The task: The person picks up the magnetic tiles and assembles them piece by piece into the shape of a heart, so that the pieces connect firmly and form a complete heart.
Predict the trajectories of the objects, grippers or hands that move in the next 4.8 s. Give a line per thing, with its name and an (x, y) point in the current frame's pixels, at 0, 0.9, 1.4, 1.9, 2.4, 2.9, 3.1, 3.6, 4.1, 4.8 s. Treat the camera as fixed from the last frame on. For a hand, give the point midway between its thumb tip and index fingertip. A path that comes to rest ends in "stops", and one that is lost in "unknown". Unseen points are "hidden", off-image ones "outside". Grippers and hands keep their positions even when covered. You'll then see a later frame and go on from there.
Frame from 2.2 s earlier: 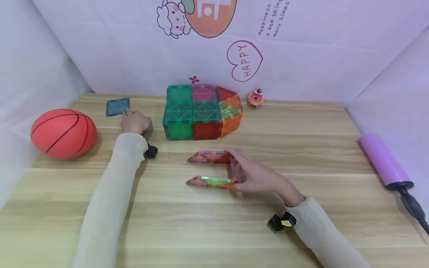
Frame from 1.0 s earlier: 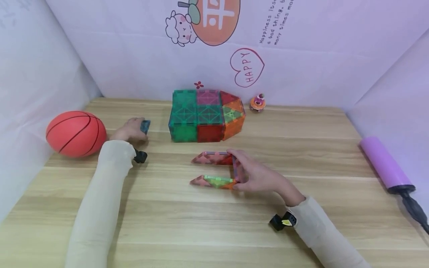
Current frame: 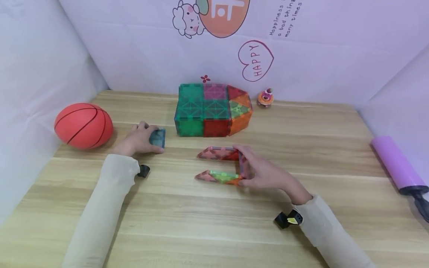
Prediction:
blue square magnetic tile: (156, 139) (182, 150) (222, 161) (226, 162) (222, 161) stops
left hand: (165, 139) (191, 150) (231, 161) (236, 162) (205, 132) (173, 120) (177, 120) (191, 129) (190, 132) (186, 111)

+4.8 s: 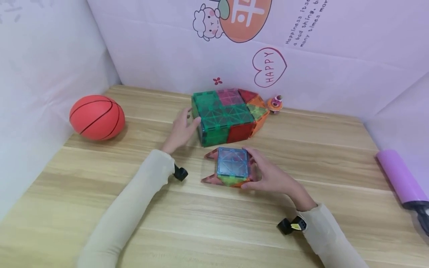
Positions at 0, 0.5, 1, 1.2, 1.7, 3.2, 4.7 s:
blue square magnetic tile: (233, 162) (233, 163) (237, 178) (237, 184) (237, 188) stops
small trapezoid assembly of magnetic tiles: (230, 168) (231, 168) (234, 182) (234, 188) (234, 192) stops
large green, red and orange magnetic tile assembly: (228, 116) (230, 118) (238, 133) (241, 137) (244, 143) (244, 139) (244, 139)
left hand: (200, 111) (206, 101) (212, 112) (213, 118) (214, 121) (224, 103) (210, 109)
right hand: (246, 167) (247, 168) (249, 181) (250, 186) (250, 190) (253, 188) (253, 187)

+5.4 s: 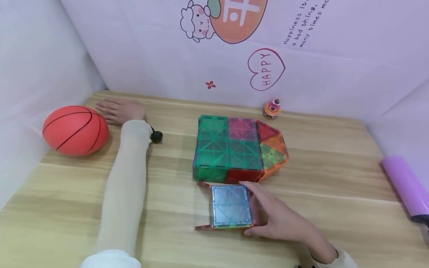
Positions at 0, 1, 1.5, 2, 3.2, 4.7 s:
pink square magnetic tile: (107, 112) (113, 116) (124, 118) (151, 124) (198, 202) (201, 209)
left hand: (119, 98) (139, 103) (145, 106) (158, 121) (212, 201) (216, 209)

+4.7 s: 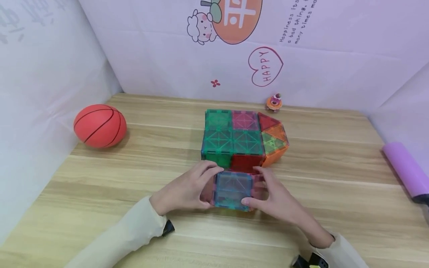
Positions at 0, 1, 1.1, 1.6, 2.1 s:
blue square magnetic tile: (233, 191) (231, 185) (232, 185) (231, 186) (243, 179)
pink square magnetic tile: (208, 190) (209, 173) (209, 172) (208, 171) (217, 172)
small trapezoid assembly of magnetic tiles: (233, 189) (232, 169) (233, 169) (232, 169) (235, 163)
large green, red and orange magnetic tile assembly: (243, 139) (243, 139) (243, 139) (242, 135) (234, 129)
left hand: (222, 189) (217, 165) (217, 161) (215, 110) (207, 114)
right hand: (252, 183) (254, 171) (255, 171) (240, 199) (247, 184)

